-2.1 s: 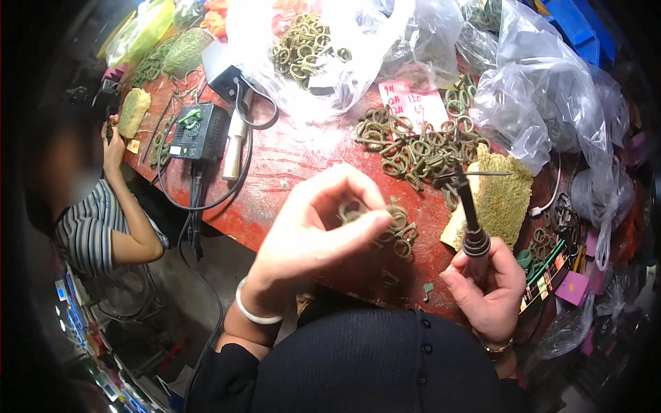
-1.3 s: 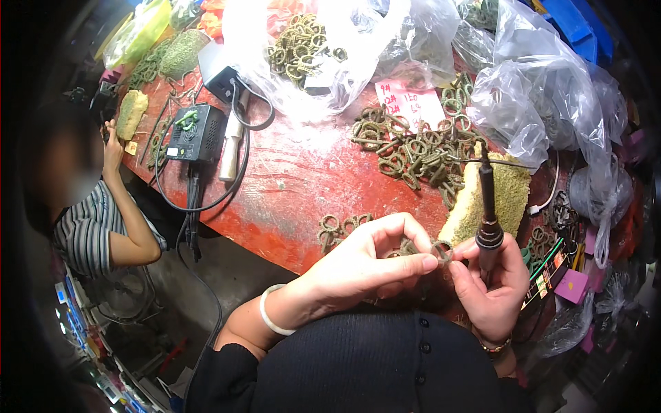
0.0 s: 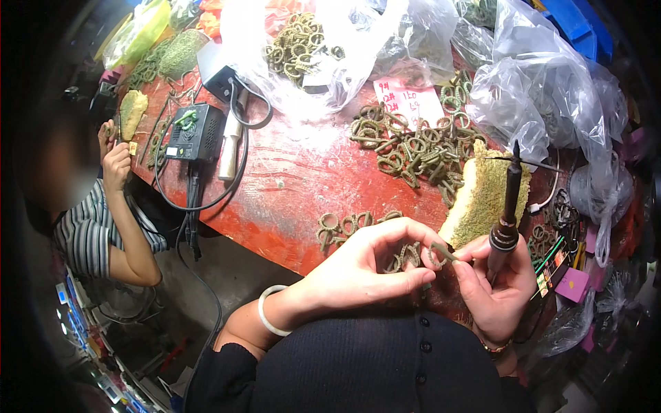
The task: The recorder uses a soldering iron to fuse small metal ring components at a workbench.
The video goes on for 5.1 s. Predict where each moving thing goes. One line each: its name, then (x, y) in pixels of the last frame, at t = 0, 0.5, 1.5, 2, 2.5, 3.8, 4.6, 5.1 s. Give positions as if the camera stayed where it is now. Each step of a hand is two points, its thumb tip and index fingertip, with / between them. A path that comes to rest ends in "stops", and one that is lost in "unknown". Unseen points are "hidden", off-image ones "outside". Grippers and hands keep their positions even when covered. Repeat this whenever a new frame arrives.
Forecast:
black soldering iron: (506, 227) (493, 238) (515, 255) (473, 277) (465, 271) (461, 246) (448, 243) (485, 251)
small olive-green ring: (443, 253) (436, 260) (412, 234) (415, 240) (414, 241) (431, 264) (430, 263) (420, 251)
left hand: (431, 278)/(441, 249) (432, 276)/(439, 249) (412, 249)/(419, 227) (413, 257)/(421, 232) (413, 258)/(421, 231) (421, 275)/(436, 253) (420, 271)/(434, 252) (413, 265)/(420, 245)
right hand: (456, 265)/(479, 246) (448, 271)/(468, 256) (510, 274)/(523, 266) (468, 295)/(488, 279) (462, 290)/(483, 278) (432, 278)/(463, 256) (426, 285)/(454, 258) (456, 279)/(485, 263)

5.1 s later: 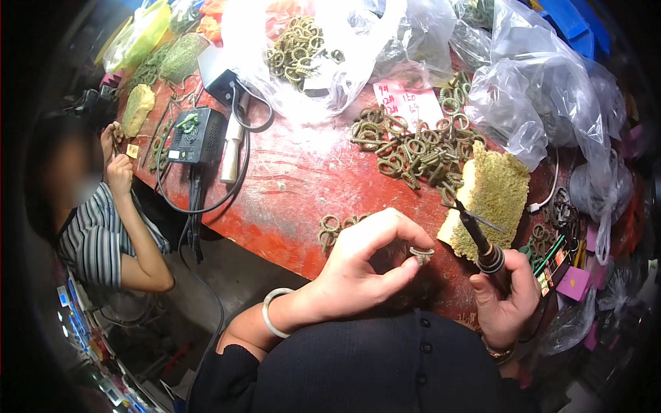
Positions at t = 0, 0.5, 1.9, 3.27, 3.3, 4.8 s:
black soldering iron: (485, 251) (468, 246) (469, 243) (479, 228) (479, 228) (490, 242)
small olive-green ring: (421, 252) (434, 265) hidden hidden hidden hidden
left hand: (415, 265)/(421, 246) (417, 269)/(427, 254) (399, 229)/(394, 221) (425, 256)/(421, 253) (425, 256)/(422, 253) (432, 255)/(447, 251)
right hand: (457, 279)/(486, 262) (440, 279)/(467, 256) (450, 266)/(471, 259) (452, 263)/(470, 245) (452, 263)/(470, 244) (455, 267)/(479, 252)

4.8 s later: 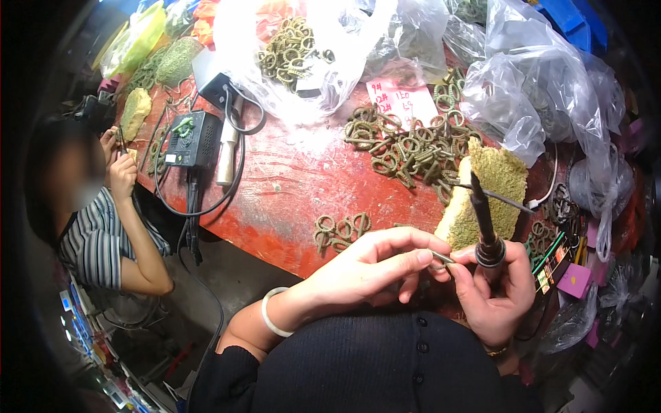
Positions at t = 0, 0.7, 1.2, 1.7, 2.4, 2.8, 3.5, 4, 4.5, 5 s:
black soldering iron: (489, 242) (479, 246) (517, 248) (501, 254) (487, 249) (491, 229) (496, 224) (493, 230) stops
small olive-green ring: (442, 258) (428, 255) (421, 249) hidden hidden hidden hidden hidden hidden hidden
small olive-green ring: hidden hidden hidden hidden (430, 236) (437, 247) (441, 255) stops
left hand: (430, 254)/(445, 250) (429, 269)/(433, 248) (419, 264)/(423, 246) (391, 230)/(396, 216) (415, 243)/(415, 226) (432, 247)/(430, 253) (438, 276)/(446, 237) (435, 274)/(442, 246) (435, 275)/(443, 248) unknown
right hand: (453, 267)/(478, 251) (453, 274)/(478, 259) (519, 267)/(532, 261) (496, 275)/(511, 268) (478, 270)/(491, 264) (450, 269)/(473, 247) (458, 259)/(477, 245) stops

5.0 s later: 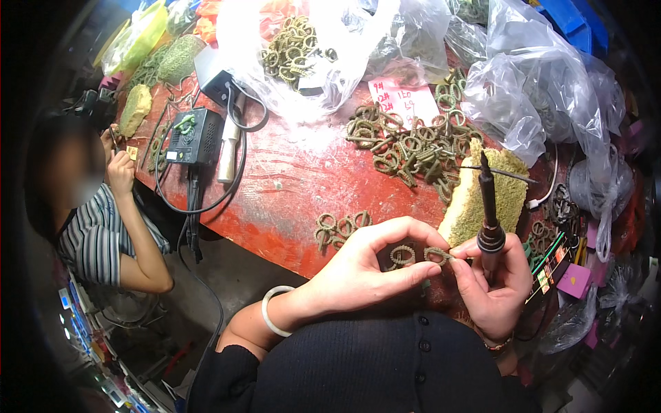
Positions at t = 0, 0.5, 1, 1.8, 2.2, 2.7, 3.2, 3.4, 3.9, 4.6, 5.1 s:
black soldering iron: (491, 228) (490, 228) (487, 230) (484, 235) (482, 233) (472, 231) (477, 236) (473, 237) (481, 233) stops
right hand: (455, 261)/(475, 246) (454, 260)/(474, 246) (453, 262)/(472, 245) (448, 265)/(468, 249) stops

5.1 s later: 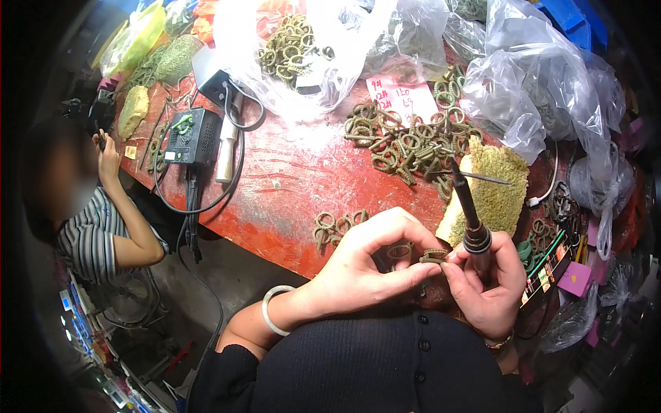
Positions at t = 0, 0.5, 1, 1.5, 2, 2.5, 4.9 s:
black soldering iron: (481, 233) (482, 233) (470, 262) (462, 262) (479, 257) (472, 255) (467, 254)
small olive-green ring: (434, 256) (428, 246) (420, 237) (418, 234) (415, 229) stops
left hand: (428, 274)/(433, 250) (424, 263)/(426, 242) (418, 252)/(422, 231) (411, 249)/(419, 227) (414, 245)/(415, 219) (415, 243)/(411, 224) (415, 244)/(413, 226)

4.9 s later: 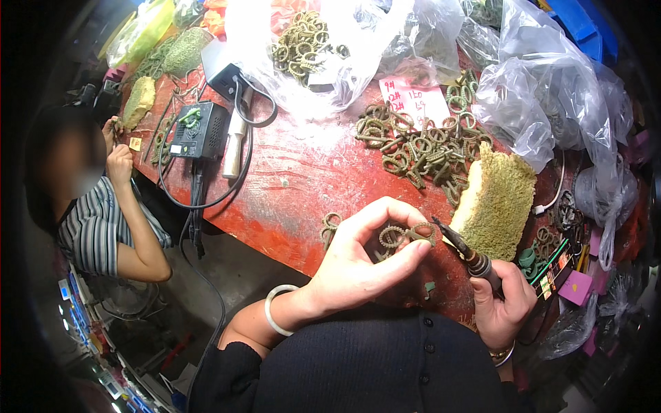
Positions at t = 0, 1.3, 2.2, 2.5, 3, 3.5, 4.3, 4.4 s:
black soldering iron: (473, 259) (488, 262) (485, 267) (493, 263) (483, 262) stops
right hand: (464, 276)/(487, 269) (480, 280)/(499, 255) (479, 285)/(496, 263) (488, 283)/(504, 262) (478, 280)/(498, 262) stops

